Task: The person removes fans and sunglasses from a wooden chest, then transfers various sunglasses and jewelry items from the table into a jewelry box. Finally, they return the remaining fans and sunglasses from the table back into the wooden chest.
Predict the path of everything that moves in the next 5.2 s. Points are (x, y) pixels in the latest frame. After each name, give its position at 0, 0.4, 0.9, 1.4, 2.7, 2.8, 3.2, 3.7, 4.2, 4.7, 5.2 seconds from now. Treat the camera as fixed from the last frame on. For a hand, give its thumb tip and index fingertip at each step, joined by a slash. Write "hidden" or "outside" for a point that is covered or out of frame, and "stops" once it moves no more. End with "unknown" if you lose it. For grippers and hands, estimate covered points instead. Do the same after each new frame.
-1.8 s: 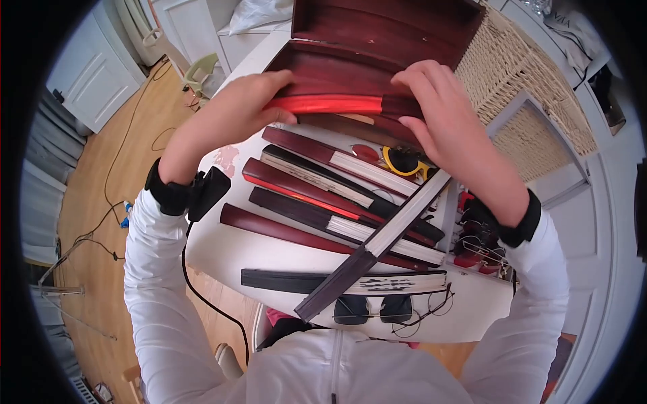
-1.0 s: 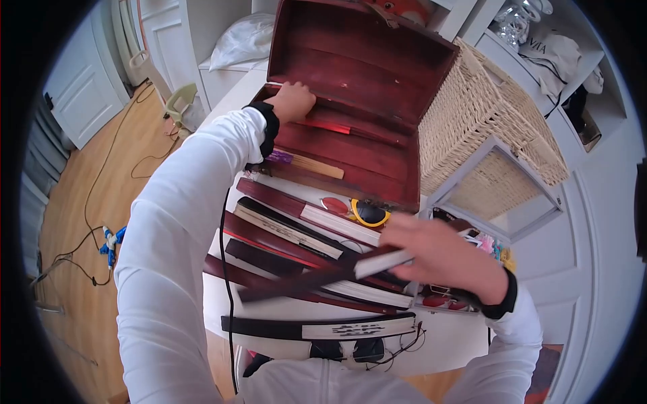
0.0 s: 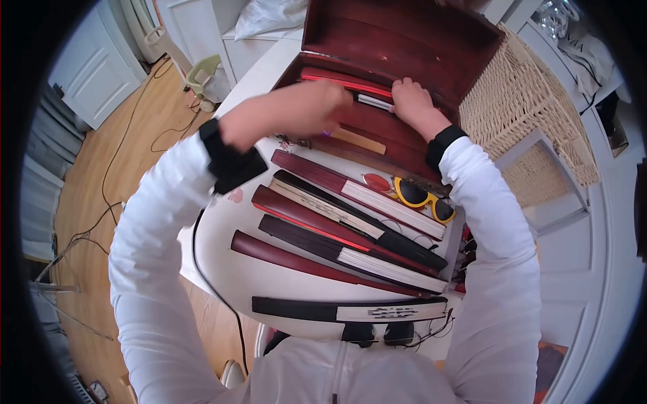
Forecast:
dark purple fan with white ribs: (358, 98) (364, 99) (369, 100) (386, 101) (386, 101) (386, 101) (386, 101) (386, 101) (386, 101) hidden hidden
red fan with maroon guards: (339, 231) (339, 231) (361, 238) (388, 113) (403, 114) stops
black fan with beige folds: (362, 220) (362, 220) (362, 220) (362, 220) (361, 231) (359, 228) (365, 192) (299, 205) (306, 246) (327, 177) (370, 115)
maroon fan with white ribs: (354, 190) (354, 190) (354, 190) (354, 190) (354, 190) (354, 190) (354, 190) (354, 190) (346, 201) (367, 89) (374, 111)
left hand: (327, 130)/(342, 110) (302, 223)/(314, 208) (295, 231)/(310, 213) (324, 90)/(335, 78) (307, 222)/(321, 205) (302, 220)/(316, 202) (276, 176)/(289, 151) (194, 198)/(198, 170) (196, 225)/(202, 193) (220, 163)/(230, 135) (302, 99)/(313, 83)
right hand: (392, 108)/(398, 88) (402, 104)/(403, 90) (401, 111)/(409, 99) (398, 84)/(406, 100) (405, 110)/(407, 97) (408, 108)/(406, 97) (401, 106)/(411, 104) (372, 204)/(375, 194) (364, 222)/(364, 200) (379, 110)/(381, 93) (395, 114)/(392, 106)

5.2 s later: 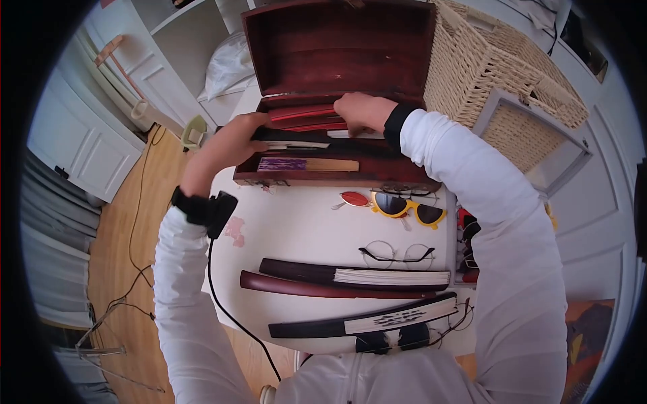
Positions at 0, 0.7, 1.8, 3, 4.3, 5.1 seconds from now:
dark purple fan with white ribs: (343, 275) (343, 275) (343, 275) (300, 121) (323, 142) hidden
glossy maroon folding fan: (334, 291) (334, 291) (308, 273) (279, 270) (286, 227) (321, 150)
small purple floral bamboo fan: (307, 164) (307, 164) (307, 164) (307, 164) (307, 164) (320, 95)
left hand: (263, 146)/(268, 129) (304, 143)/(301, 125) (277, 285)/(284, 266) (192, 282)/(190, 260) (228, 238)/(229, 220) (307, 153)/(313, 136)
right hand: (357, 128)/(353, 121) (359, 136)/(354, 125) (356, 137)/(361, 123) (314, 137)/(312, 123) (343, 165)/(340, 157) (367, 106)/(370, 103)

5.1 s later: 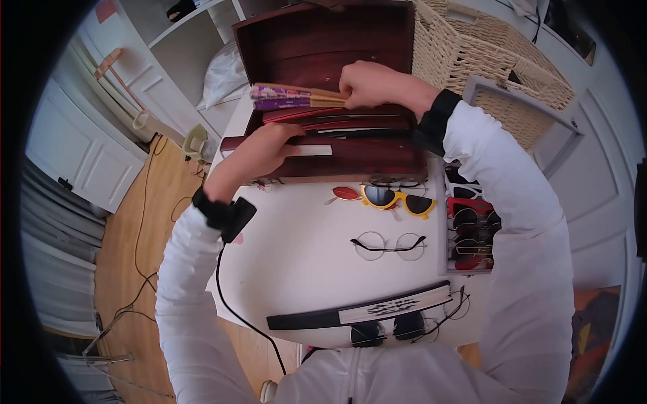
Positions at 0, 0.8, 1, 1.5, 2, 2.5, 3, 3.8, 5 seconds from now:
glossy maroon folding fan: (308, 147) (274, 170) stops
small purple floral bamboo fan: (306, 97) (303, 120) (294, 130) (310, 122) (309, 121) (322, 138) (364, 174) (353, 170) (350, 169)
left hand: (295, 151)/(301, 134) (273, 111)/(277, 118) (264, 109)/(269, 113) (286, 103)/(293, 105) (286, 99)/(295, 98) (319, 107)/(321, 106) (361, 148)/(359, 130) (336, 139)/(353, 125) (336, 143)/(344, 116)
right hand: (350, 104)/(353, 101) (340, 142)/(353, 143) (325, 157)/(336, 159) (304, 112)/(311, 115) (311, 109)/(316, 111) (322, 137)/(326, 128) (371, 158)/(376, 145) (367, 166)/(367, 148) (360, 172)/(359, 157)

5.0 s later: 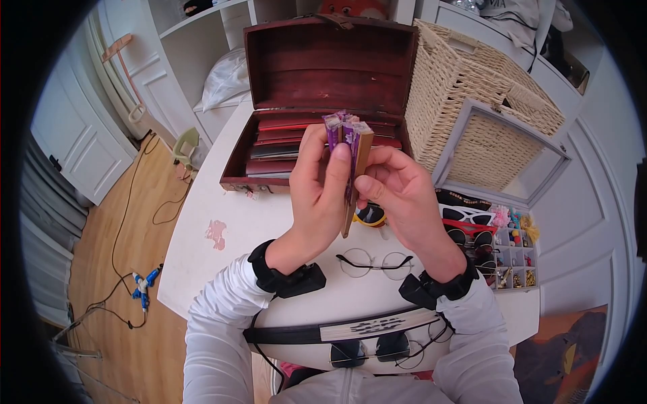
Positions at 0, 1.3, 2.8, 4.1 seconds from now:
small purple floral bamboo fan: (350, 172) (352, 177) (362, 183) (301, 128)
left hand: (338, 145)/(347, 121) (333, 146)/(341, 122) (363, 145)/(364, 140) (280, 87)/(284, 93)
right hand: (358, 178)/(357, 164) (361, 171)/(357, 154) (377, 157)/(371, 152) (316, 151)/(314, 155)

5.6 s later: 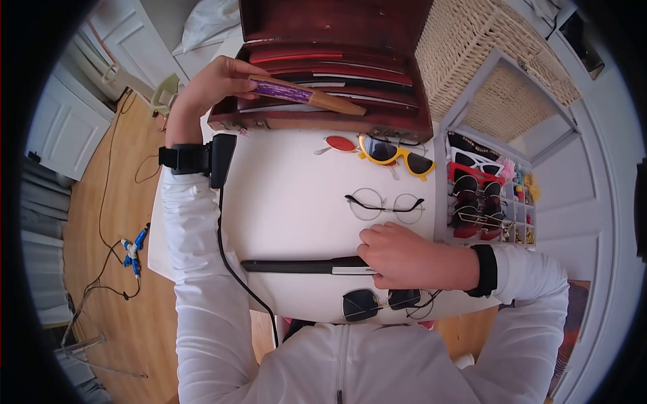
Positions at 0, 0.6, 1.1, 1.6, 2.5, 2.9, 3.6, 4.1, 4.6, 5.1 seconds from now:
black fan with patterned white ribs: (346, 266) (333, 89) (333, 107) stops
small purple floral bamboo fan: (306, 96) (233, 22) (292, 82) (323, 106) hidden hidden hidden hidden hidden hidden
yellow sunglasses: (398, 156) (398, 156) (398, 156) (398, 156) (398, 156) (396, 164) (410, 150) (378, 53) (379, 55) (375, 51)
left hand: (255, 86)/(267, 76) (166, 56)/(175, 43) (228, 74)/(240, 63) (275, 98)/(288, 89) (294, 117)/(295, 107) (305, 124)/(308, 109) (378, 148)/(380, 133) (358, 48)/(355, 41) (360, 55)/(347, 35) (324, 193)/(329, 163)
right hand: (379, 273)/(374, 257) (376, 102)/(370, 83) (362, 100)/(362, 91) (368, 113)/(365, 110) (434, 159)/(440, 158) (417, 183)/(415, 166) (442, 166)/(449, 151) (417, 234)/(418, 206) (409, 224)/(408, 198) (403, 232)/(401, 208)

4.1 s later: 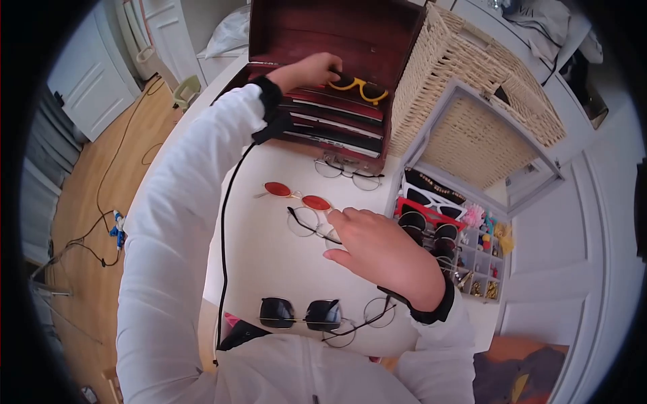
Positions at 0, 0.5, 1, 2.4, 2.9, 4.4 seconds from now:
round silver glasses with black temples: (319, 228) (319, 228) (315, 228) (351, 96) (351, 97) (333, 95)
left hand: (336, 80)/(335, 73) (341, 88)/(333, 68) (268, 202)/(279, 178) (277, 195)/(281, 188) (267, 186)/(271, 180) (268, 120)/(273, 105)
right hand: (333, 253)/(339, 226) (338, 247)/(340, 221) (333, 254)/(334, 231) (371, 96)/(367, 89) (372, 98)/(375, 89) (359, 101)/(360, 98)

